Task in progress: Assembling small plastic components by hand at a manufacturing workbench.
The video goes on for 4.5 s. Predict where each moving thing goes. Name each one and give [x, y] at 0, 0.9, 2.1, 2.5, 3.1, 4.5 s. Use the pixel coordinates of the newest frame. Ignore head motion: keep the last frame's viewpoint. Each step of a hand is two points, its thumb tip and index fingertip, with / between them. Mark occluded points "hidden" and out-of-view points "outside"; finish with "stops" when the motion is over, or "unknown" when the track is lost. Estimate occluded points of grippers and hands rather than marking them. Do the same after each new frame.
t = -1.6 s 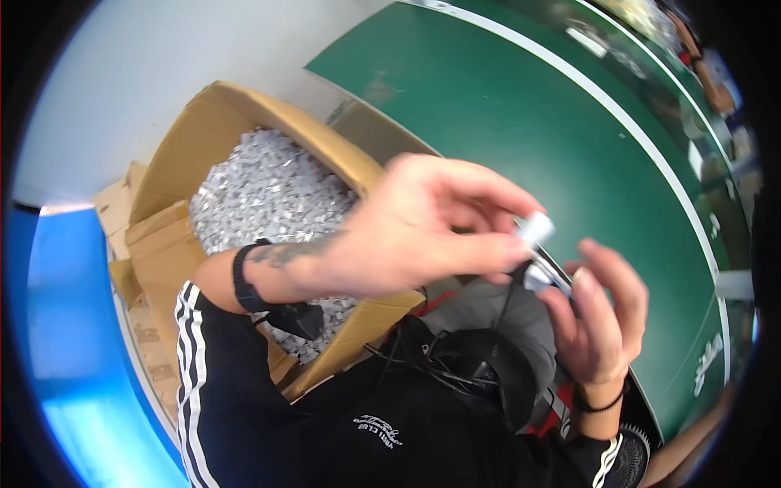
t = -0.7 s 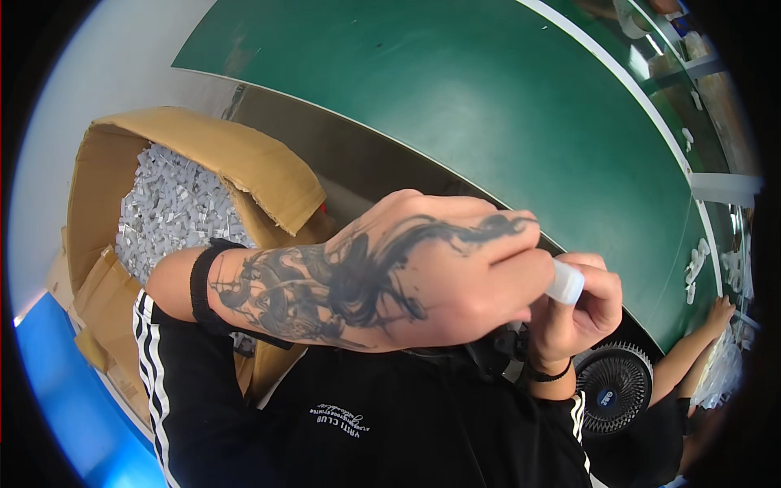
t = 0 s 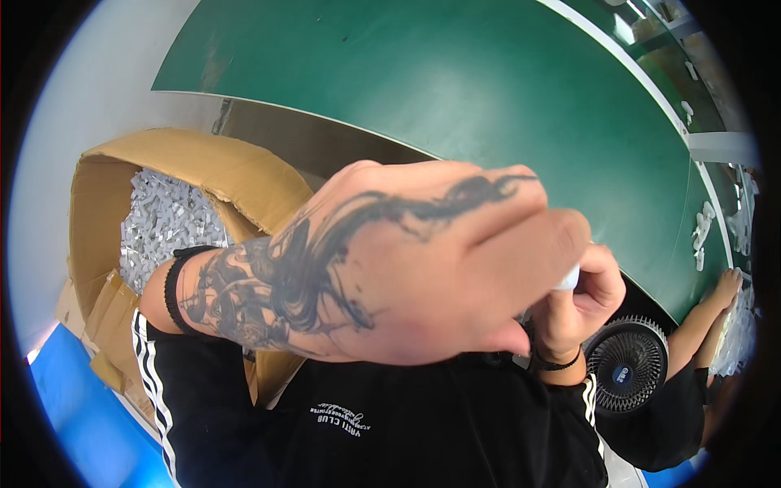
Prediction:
small white plastic component: [569, 278] [562, 300] [619, 82] hidden hidden hidden
left hand: [500, 306]/[522, 245] [537, 294]/[558, 276] outside [117, 381]/[109, 365] [157, 235]/[147, 230] [543, 304]/[579, 259]
right hand: [543, 266]/[550, 257] [533, 306]/[561, 288] [642, 94]/[628, 90] [655, 91]/[648, 74] unknown

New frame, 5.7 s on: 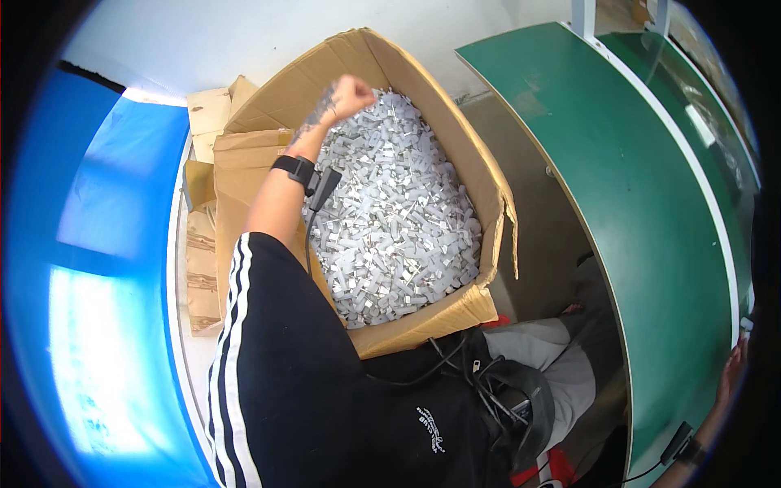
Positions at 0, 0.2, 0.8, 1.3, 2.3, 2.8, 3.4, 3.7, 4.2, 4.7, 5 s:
small white plastic component: hidden hidden hidden [645, 352] [629, 406] [624, 424] [624, 428] [682, 439] hidden hidden hidden
left hand: [380, 97]/[373, 94] [371, 122]/[363, 112] [353, 117]/[347, 113] [646, 289]/[641, 315] [628, 405]/[662, 381] [619, 415]/[641, 411] [622, 420]/[641, 414] [645, 345]/[679, 288] [361, 151]/[356, 141] [361, 161]/[356, 151] [364, 133]/[364, 128]

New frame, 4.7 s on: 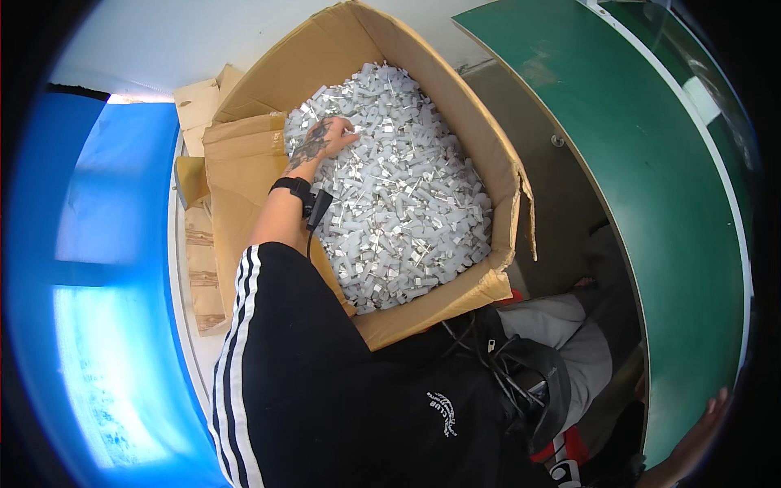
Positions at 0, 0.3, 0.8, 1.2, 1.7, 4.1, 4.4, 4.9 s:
small white plastic component: hidden [349, 112] [641, 405] [652, 425] [649, 415] hidden hidden hidden
small white plastic component: hidden hidden hidden hidden hidden hidden [409, 110] [657, 372]
left hand: [348, 144]/[341, 134] [349, 115]/[348, 110] [606, 388]/[640, 380] [625, 406]/[663, 393] [620, 383]/[645, 374] [354, 120]/[347, 122] [398, 117]/[405, 115] [645, 371]/[658, 359]
right hand: [723, 398]/[727, 378] [676, 422]/[694, 394] [617, 396]/[639, 386] [636, 405]/[651, 404] [631, 397]/[643, 396] [720, 403]/[733, 377] [614, 372]/[635, 342] [643, 372]/[662, 377]

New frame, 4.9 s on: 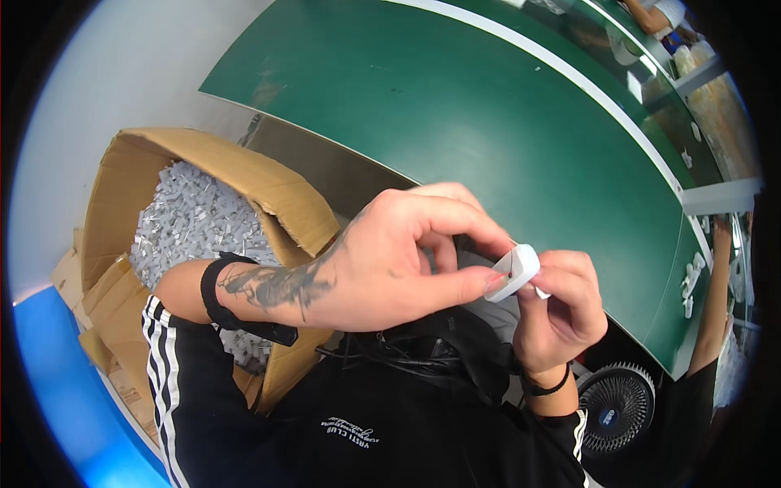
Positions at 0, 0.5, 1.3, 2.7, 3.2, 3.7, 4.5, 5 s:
small white plastic component: [514, 272] [532, 290] [564, 318] hidden hidden hidden hidden hidden
small white plastic component: hidden hidden hidden hidden [395, 279] [514, 292] [505, 297] hidden
left hand: [483, 285]/[498, 261] [505, 303]/[529, 264] [537, 315]/[567, 295] [192, 209]/[187, 214] [331, 302]/[319, 276] [481, 303]/[500, 278] [493, 320]/[506, 273] [174, 179]/[173, 180]
right hand: [506, 280]/[524, 274] [513, 298]/[535, 289] [529, 317]/[560, 302] [669, 166]/[659, 145] [397, 320]/[383, 253] [491, 291]/[498, 281] [505, 310]/[525, 296] unknown

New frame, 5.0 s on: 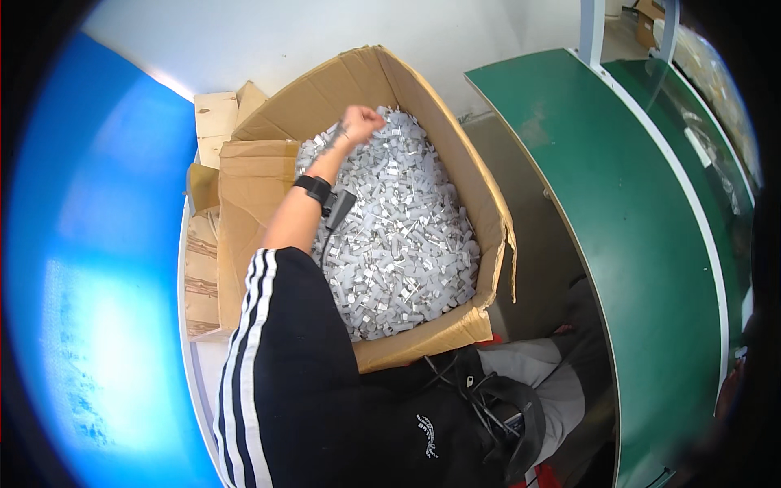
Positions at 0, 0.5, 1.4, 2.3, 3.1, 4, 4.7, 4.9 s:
small white plastic component: hidden hidden [612, 422] [606, 442] hidden hidden hidden hidden
left hand: [386, 123]/[383, 122] [381, 145]/[370, 139] [596, 413]/[616, 408] [600, 435]/[621, 428] [379, 128]/[373, 130] [387, 141]/[386, 141] [571, 393]/[601, 375] [585, 397]/[619, 370]

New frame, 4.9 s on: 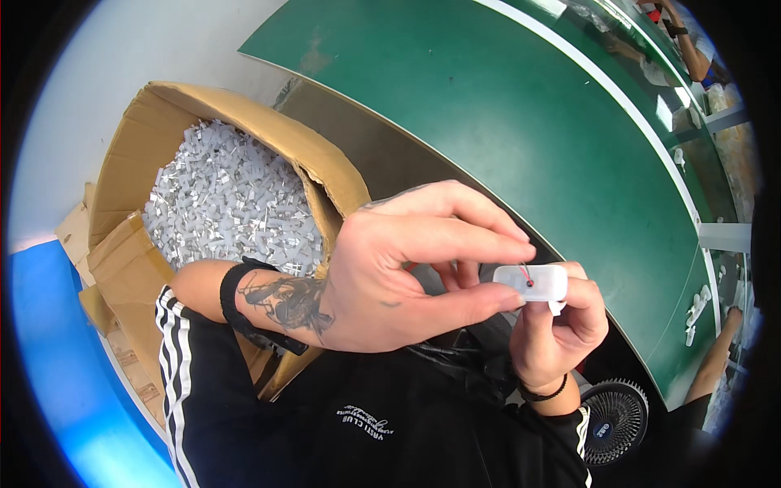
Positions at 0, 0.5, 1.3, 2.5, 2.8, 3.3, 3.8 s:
small white plastic component: [531, 283] [540, 303] [570, 258] hidden hidden hidden hidden
small white plastic component: hidden hidden hidden [393, 242] [549, 288] [572, 311] [582, 316]
left hand: [492, 299]/[515, 248] [522, 323]/[546, 277] [456, 257]/[471, 171] [352, 241]/[362, 221] [473, 292]/[504, 271] [549, 325]/[570, 290] [551, 313]/[575, 298]
right hand: [517, 292]/[533, 283] [524, 307]/[541, 297] [581, 256]/[581, 261] [474, 332]/[495, 224] [530, 292]/[547, 285] [551, 309]/[567, 299] [550, 309]/[560, 312]

